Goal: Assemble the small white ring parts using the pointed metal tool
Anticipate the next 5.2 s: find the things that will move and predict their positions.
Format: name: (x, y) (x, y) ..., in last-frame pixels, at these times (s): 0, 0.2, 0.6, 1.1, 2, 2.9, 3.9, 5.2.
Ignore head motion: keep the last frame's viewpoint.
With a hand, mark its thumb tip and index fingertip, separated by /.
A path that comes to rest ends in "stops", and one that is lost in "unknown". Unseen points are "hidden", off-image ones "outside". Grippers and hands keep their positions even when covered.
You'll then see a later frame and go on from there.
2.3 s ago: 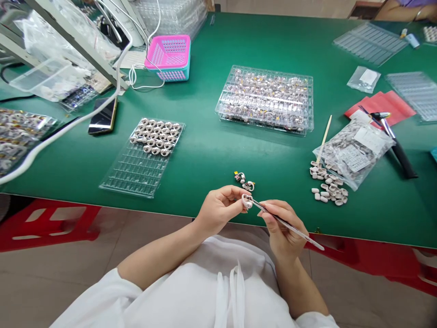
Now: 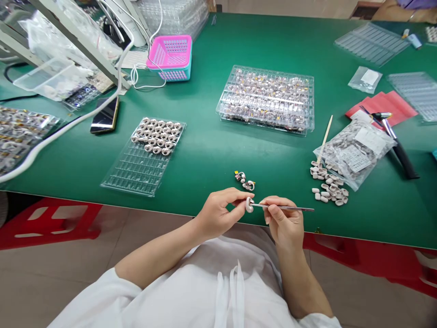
metal tweezers: (283, 208) (286, 211) (305, 211) (269, 200) (269, 201) (267, 202) (266, 201) (266, 193)
right hand: (272, 205)/(269, 203) (271, 210)/(270, 207) (287, 204)/(274, 205) (250, 204)/(254, 200) (252, 203)/(256, 207) (254, 205)/(252, 207) (252, 207)/(256, 209) (251, 200)/(252, 201)

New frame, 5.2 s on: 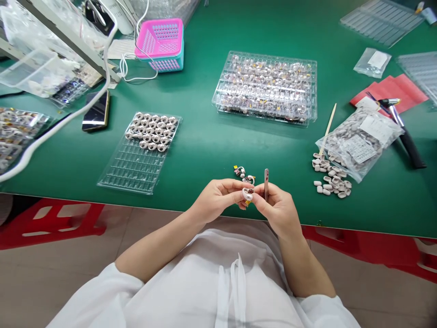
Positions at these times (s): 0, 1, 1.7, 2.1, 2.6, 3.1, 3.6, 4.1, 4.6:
metal tweezers: (266, 188) (296, 215) (288, 217) (288, 214) (288, 211) (291, 221) (293, 218) (290, 215) (288, 205)
right hand: (251, 195)/(252, 197) (284, 214)/(281, 205) (272, 213)/(273, 205) (273, 211)/(272, 204) (274, 211)/(271, 206) (274, 219)/(271, 213) (280, 215)/(279, 209) (277, 213)/(275, 206) (282, 205)/(276, 201)

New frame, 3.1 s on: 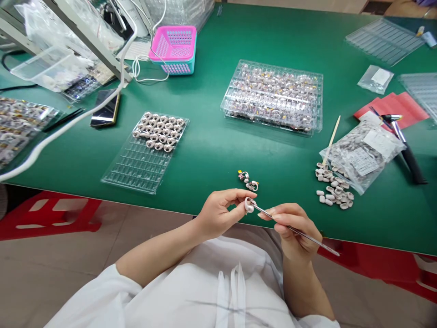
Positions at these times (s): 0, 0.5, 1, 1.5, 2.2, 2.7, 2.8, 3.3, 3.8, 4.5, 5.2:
metal tweezers: (296, 231) (298, 227) (296, 224) (293, 213) (290, 208) (288, 205) (285, 204) (303, 207) (284, 207) (271, 217) (279, 202)
white ring part: (249, 205) (250, 205) (251, 205) (251, 205) (253, 208) (254, 208) (254, 209) (250, 206) (246, 194) (257, 196) (258, 198)
left hand: (250, 204)/(256, 198) (248, 204)/(256, 198) (248, 204)/(257, 197) (250, 204)/(257, 199) (252, 207)/(258, 202) (250, 205)/(261, 201) (251, 206)/(260, 202) (246, 206)/(254, 205) (251, 194)/(251, 194) (259, 195)/(259, 194) (258, 198)/(259, 193)
right hand: (278, 227)/(277, 220) (284, 224)/(285, 217) (281, 221)/(280, 214) (287, 214)/(281, 209) (291, 209)/(283, 208) (288, 204)/(282, 203) (287, 203)/(280, 202) (297, 205)/(284, 207) (268, 206)/(263, 201) (261, 207)/(261, 201) (265, 197)/(264, 201)

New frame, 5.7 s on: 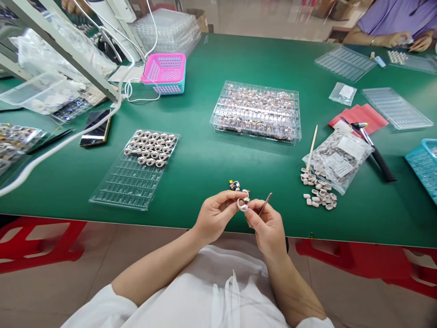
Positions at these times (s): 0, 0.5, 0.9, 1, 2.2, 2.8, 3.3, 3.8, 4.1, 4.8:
metal tweezers: (264, 207) (263, 207) (264, 206) (264, 206) (266, 206) (265, 205) (258, 205) (259, 215) (266, 213) (262, 225)
white ring part: (242, 204) (244, 209) (244, 211) (244, 210) (247, 209) (248, 211) (246, 215) (244, 218) (250, 213) (249, 217)
left hand: (243, 203)/(246, 198) (242, 207)/(245, 203) (243, 208)/(248, 206) (243, 208)/(248, 206) (244, 208)/(250, 205) (244, 209)/(250, 206) (244, 213)/(248, 212) (245, 219)/(248, 218) (249, 218)/(252, 212) (253, 219)/(252, 217)
right hand: (247, 209)/(247, 210) (246, 210)/(247, 211) (249, 212)/(248, 214) (250, 211)/(248, 214) (251, 210)/(250, 210) (249, 209)/(251, 211) (245, 213)/(251, 213) (249, 217)/(246, 214) (252, 214)/(252, 210) (254, 223)/(255, 217)

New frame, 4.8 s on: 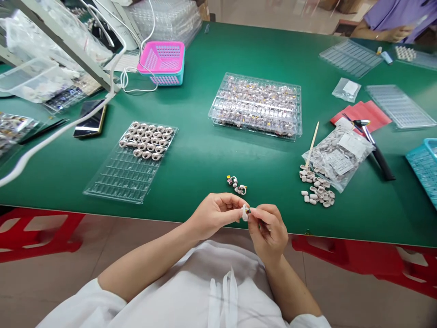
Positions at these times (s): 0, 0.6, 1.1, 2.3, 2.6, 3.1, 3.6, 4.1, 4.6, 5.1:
metal tweezers: (258, 221) (251, 236) (257, 238) (316, 192) (305, 187) (272, 195) (270, 207) (261, 214) (264, 214) (267, 211)
white ring part: (245, 212) (244, 209) (246, 211) (252, 207) (245, 200) (240, 199) (245, 208) (241, 205) (242, 206) (242, 210)
small white cap: hidden hidden hidden hidden hidden hidden (256, 201) (248, 204) (251, 209) (247, 209)
left hand: (249, 214)/(248, 213) (248, 209)/(248, 208) (250, 210)/(249, 208) (255, 207)/(253, 210) (249, 201)/(249, 203) (243, 199)/(245, 199) (249, 208)/(250, 208) (245, 205)/(246, 204) (247, 205)/(247, 204) (244, 207)/(246, 204)
right hand: (251, 219)/(251, 213) (250, 220)/(250, 213) (251, 219)/(250, 214) (313, 191)/(313, 192) (302, 186)/(299, 185) (271, 196)/(268, 196) (257, 204)/(257, 208) (252, 211)/(249, 205) (254, 213)/(254, 211) (250, 211)/(250, 206)

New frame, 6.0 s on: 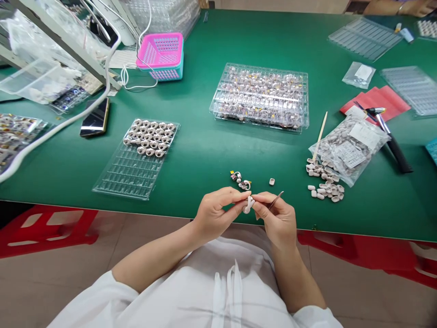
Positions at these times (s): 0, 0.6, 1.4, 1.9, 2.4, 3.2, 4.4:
metal tweezers: (271, 205) (271, 208) (269, 203) (269, 205) (265, 210) (257, 216) (272, 222)
white ring part: (249, 205) (248, 205) (251, 206) (253, 207) (247, 208) (250, 219) (252, 220)
left hand: (247, 203)/(256, 197) (245, 203)/(257, 196) (245, 204)/(256, 198) (249, 209)/(256, 199) (243, 206)/(252, 201) (250, 213)/(247, 198) (251, 230)/(258, 203)
right hand: (255, 204)/(254, 199) (255, 206)/(255, 201) (254, 205)/(251, 196) (254, 206)/(250, 200) (251, 206)/(247, 202) (249, 219)/(241, 206) (246, 219)/(241, 223)

